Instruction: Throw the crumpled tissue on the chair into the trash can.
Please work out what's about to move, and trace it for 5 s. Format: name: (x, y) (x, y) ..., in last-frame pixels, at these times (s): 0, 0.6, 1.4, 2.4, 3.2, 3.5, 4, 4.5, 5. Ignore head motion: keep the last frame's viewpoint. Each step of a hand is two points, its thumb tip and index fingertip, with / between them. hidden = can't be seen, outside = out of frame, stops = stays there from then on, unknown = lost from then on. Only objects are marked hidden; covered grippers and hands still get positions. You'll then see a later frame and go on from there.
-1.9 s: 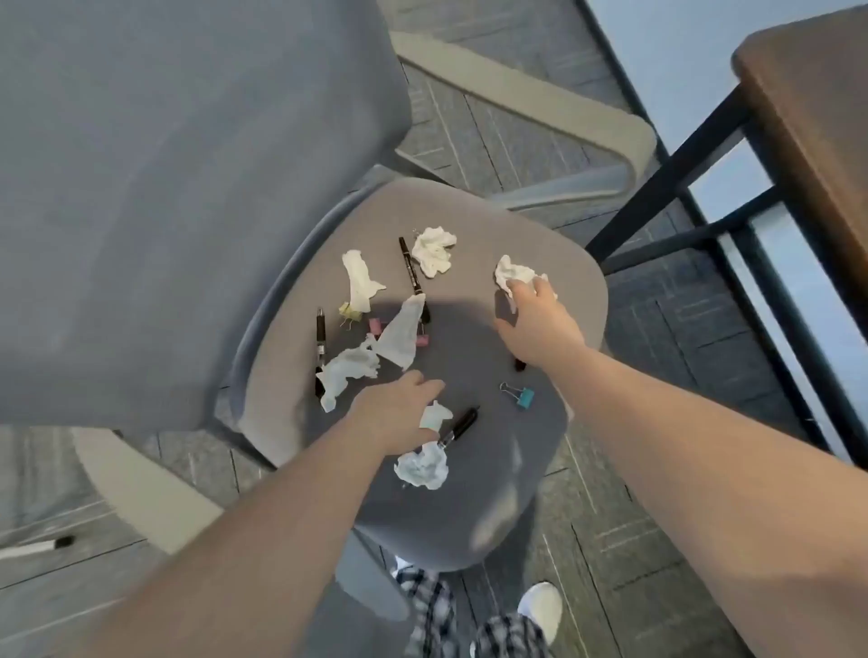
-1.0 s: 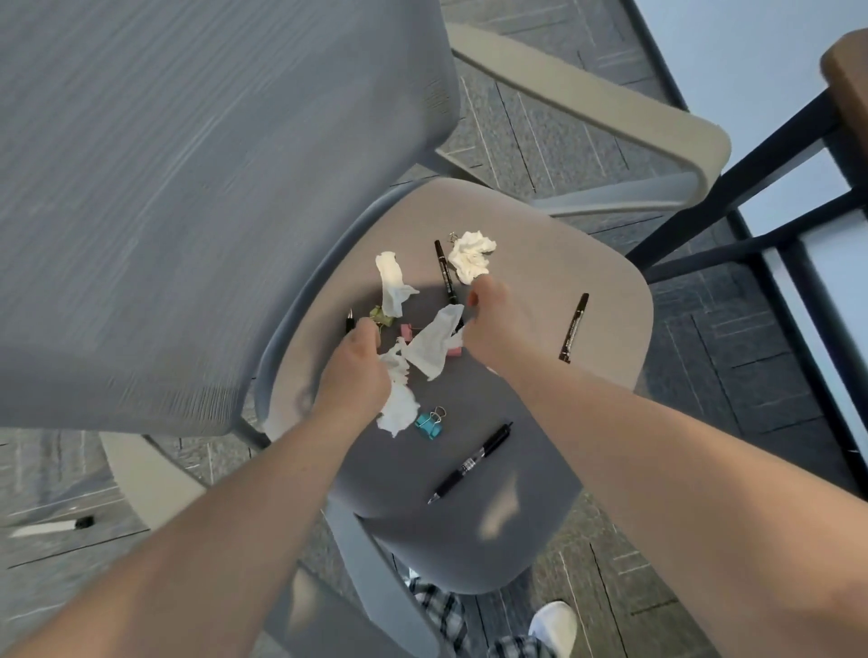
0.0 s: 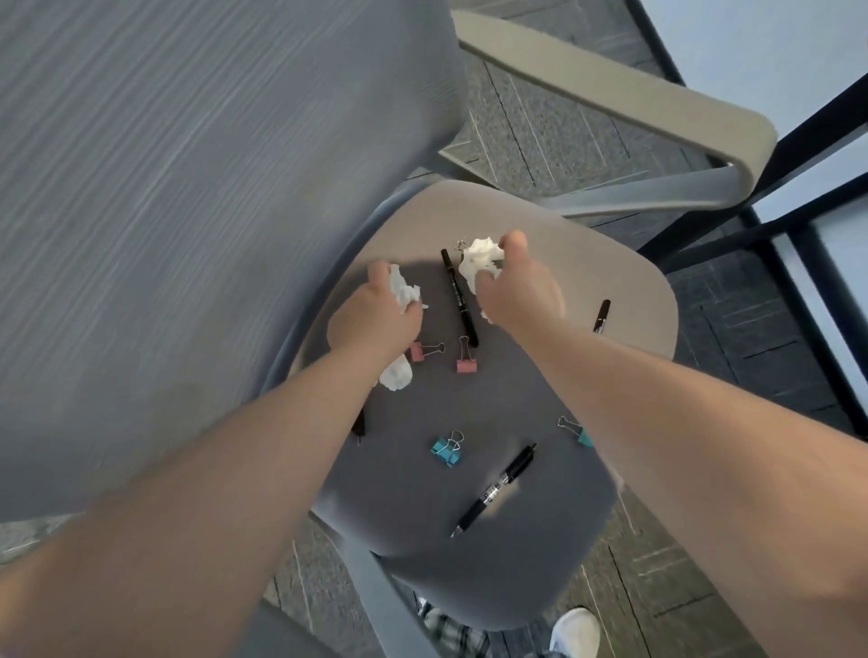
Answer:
crumpled white tissue: (396, 373) (399, 363) (712, 555) outside outside hidden hidden hidden hidden
crumpled white tissue: (466, 361) (500, 330) (839, 606) outside outside hidden hidden hidden hidden
crumpled white tissue: (404, 288) (418, 293) (751, 470) outside outside outside hidden hidden hidden
crumpled white tissue: (480, 261) (502, 272) (804, 498) outside outside outside hidden hidden hidden
left hand: (409, 296)/(388, 275) (409, 303)/(406, 292) (748, 488)/(756, 487) outside outside outside outside outside (762, 647)/(767, 556)
right hand: (493, 274)/(503, 249) (510, 286)/(517, 272) (833, 527)/(829, 514) outside outside outside outside outside outside/(818, 598)

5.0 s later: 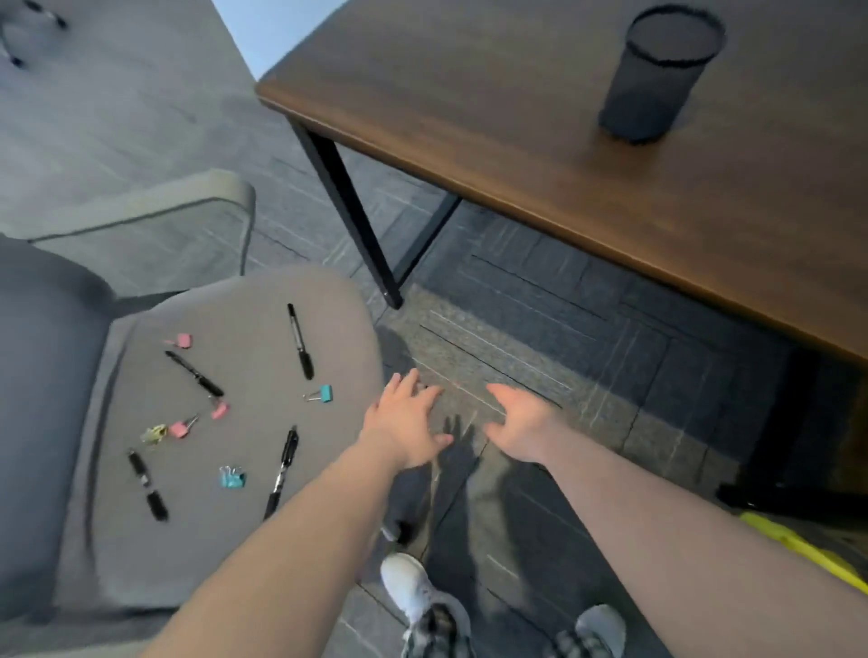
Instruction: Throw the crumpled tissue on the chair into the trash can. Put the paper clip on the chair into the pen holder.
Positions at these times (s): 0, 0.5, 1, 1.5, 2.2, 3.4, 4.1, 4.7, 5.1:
blue binder clip: (323, 393) (323, 393) (300, 406) hidden hidden hidden hidden hidden hidden
yellow binder clip: (155, 434) (155, 434) (155, 434) (155, 434) (155, 434) (163, 426) (173, 382) (358, 145) outside
pink binder clip: (182, 341) (182, 341) (182, 341) (182, 341) (182, 341) (182, 341) (215, 336) (405, 146) outside
left hand: (452, 433)/(438, 378) (252, 454)/(237, 431) (243, 482)/(237, 460) (179, 458)/(184, 444) (188, 452)/(187, 439) (165, 430)/(160, 426) (177, 386)/(176, 383) (362, 160)/(363, 155) (619, 12)/(617, 2)
right hand: (484, 423)/(490, 379) (323, 407)/(314, 385) (308, 404)/(303, 401) (234, 401)/(231, 403) (220, 417)/(220, 415) (180, 347)/(195, 339) (212, 337)/(225, 342) (383, 155)/(408, 165) outside/(643, 5)

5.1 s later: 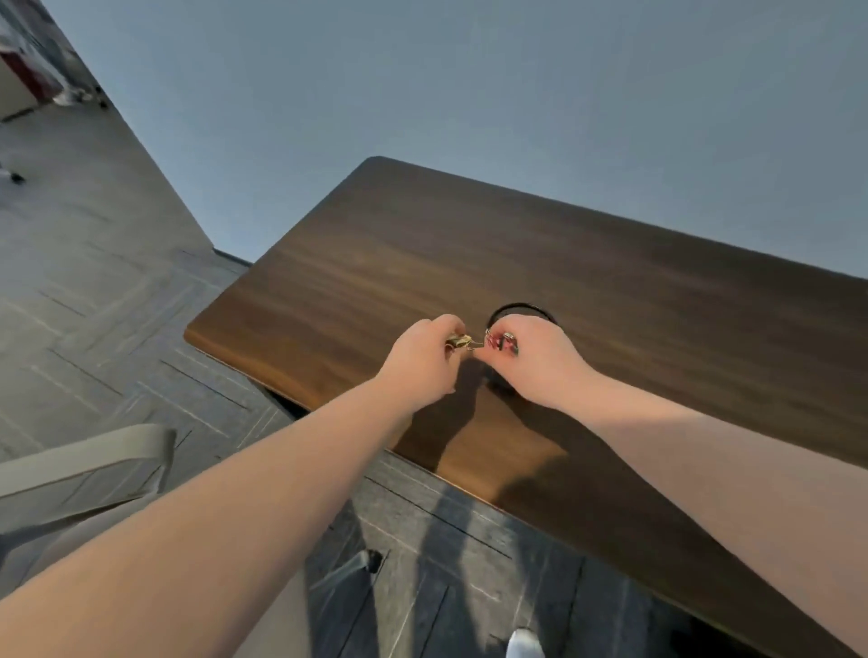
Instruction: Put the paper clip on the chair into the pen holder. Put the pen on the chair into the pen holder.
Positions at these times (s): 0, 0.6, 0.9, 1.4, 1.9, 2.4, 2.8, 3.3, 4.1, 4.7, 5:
yellow binder clip: (460, 342) (519, 328) hidden hidden hidden (499, 345) stops
pink binder clip: (503, 342) (544, 327) hidden hidden hidden hidden hidden hidden hidden hidden hidden
black marker pen: (201, 571) (201, 571) (201, 571) (201, 571) (201, 571) (201, 571) (201, 571) (201, 571) (98, 625) outside (88, 648)
left hand: (462, 346)/(464, 330) (520, 322)/(518, 319) (520, 335)/(515, 320) (525, 338)/(530, 305) (422, 377)/(414, 310) (161, 564)/(141, 496) outside outside outside outside outside
right hand: (473, 344)/(480, 342) (532, 338)/(546, 340) (529, 341)/(523, 326) (532, 334)/(522, 310) (438, 355)/(423, 304) (219, 515)/(183, 462) (166, 633)/(132, 596) (203, 606)/(188, 570) (120, 638)/(122, 614) outside/(92, 642) (113, 657)/(112, 649)

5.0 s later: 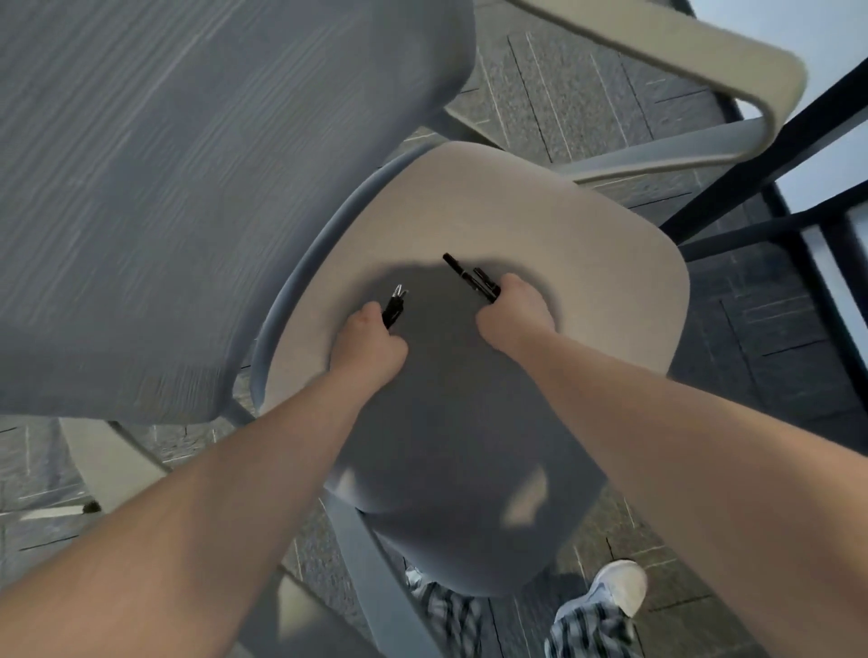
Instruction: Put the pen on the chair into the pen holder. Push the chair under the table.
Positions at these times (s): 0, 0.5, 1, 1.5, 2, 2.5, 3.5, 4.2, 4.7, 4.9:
black click pen: (393, 311) (674, 217) hidden hidden hidden hidden hidden hidden hidden hidden
black click pen: (389, 311) (803, 193) hidden hidden hidden hidden hidden hidden hidden hidden
black marker pen: (487, 282) outside hidden hidden hidden hidden hidden hidden hidden hidden
black marker pen: (468, 277) (817, 230) hidden hidden hidden hidden hidden hidden hidden hidden
left hand: (384, 336)/(380, 324) (632, 259)/(642, 248) outside unknown
right hand: (496, 311)/(496, 302) (798, 280)/(785, 286) unknown

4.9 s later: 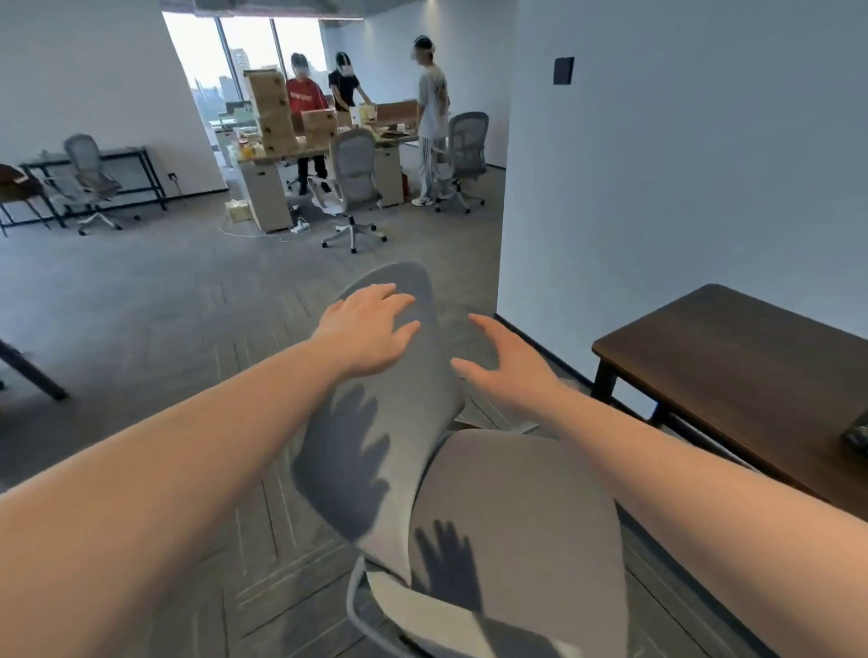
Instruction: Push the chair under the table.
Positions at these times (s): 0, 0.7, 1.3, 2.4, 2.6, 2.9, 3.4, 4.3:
gray office chair: (427, 468) (427, 468) (358, 433) (526, 484) (537, 499) (580, 537) (716, 633) outside
left hand: (416, 318)/(412, 290) (316, 352)/(352, 301) (343, 344)/(375, 316) (503, 433)/(494, 392) (522, 456)/(513, 411) (583, 502)/(565, 442) (743, 582)/(702, 492) outside/(843, 524)
right hand: (451, 357)/(468, 309) (309, 333)/(360, 309) (313, 348)/(344, 350) (608, 497)/(639, 498) (628, 521)/(665, 526) (707, 581)/(749, 584) outside outside

